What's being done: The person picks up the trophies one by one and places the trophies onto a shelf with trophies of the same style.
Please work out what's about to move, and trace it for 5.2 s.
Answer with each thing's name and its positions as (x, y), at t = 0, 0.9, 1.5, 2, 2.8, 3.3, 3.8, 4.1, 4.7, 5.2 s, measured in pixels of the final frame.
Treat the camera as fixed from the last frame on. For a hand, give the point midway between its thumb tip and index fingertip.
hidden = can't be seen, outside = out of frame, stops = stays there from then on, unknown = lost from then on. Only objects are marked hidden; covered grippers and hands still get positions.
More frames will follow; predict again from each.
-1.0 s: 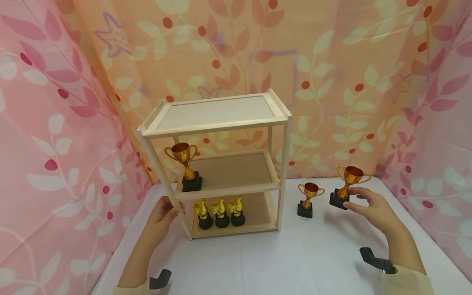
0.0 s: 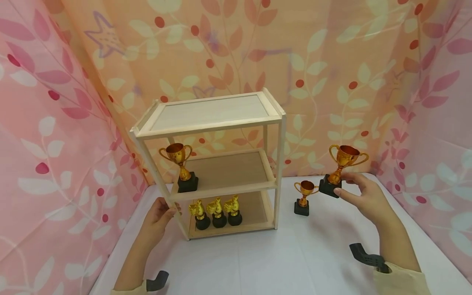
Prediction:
gold cup trophy with black base: (339, 170) (329, 171) (315, 176) (293, 184) (256, 182) (239, 173) (227, 165) (223, 161) (216, 159) (213, 159)
right hand: (338, 183) (328, 185) (314, 192) (293, 201) (257, 198) (240, 187) (229, 178) (226, 174) (220, 171) (217, 171)

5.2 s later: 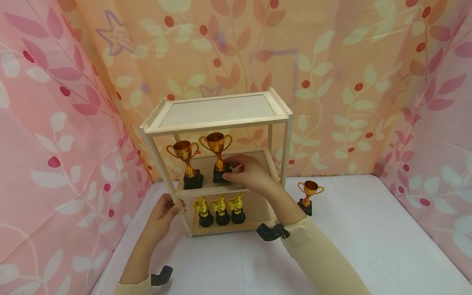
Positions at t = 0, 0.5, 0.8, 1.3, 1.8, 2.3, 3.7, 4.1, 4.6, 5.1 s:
right hand: (222, 169) (222, 171) (220, 172) (219, 174) (219, 173) (220, 174) (236, 180) (247, 190) (263, 197) (286, 188)

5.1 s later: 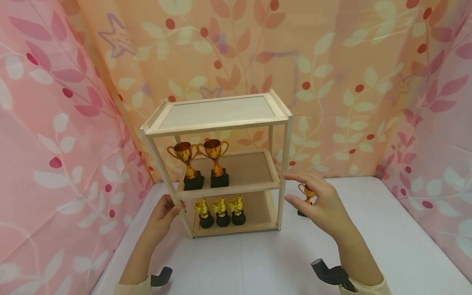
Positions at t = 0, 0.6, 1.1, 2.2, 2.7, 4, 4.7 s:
right hand: (286, 189) (311, 176) (322, 175) (317, 196) (310, 204) (308, 209) (309, 200)

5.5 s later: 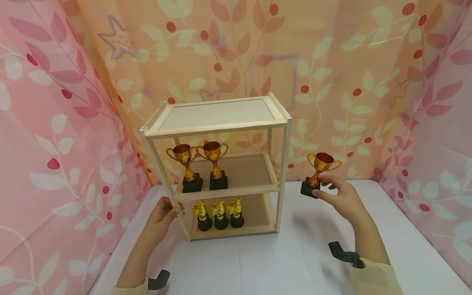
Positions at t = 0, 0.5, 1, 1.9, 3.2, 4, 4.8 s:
gold cup trophy with black base: (316, 175) (321, 171) (318, 171) (296, 181) (248, 169) (244, 157) (242, 161)
right hand: (316, 185) (318, 183) (314, 185) (293, 197) (248, 181) (244, 167) (243, 171)

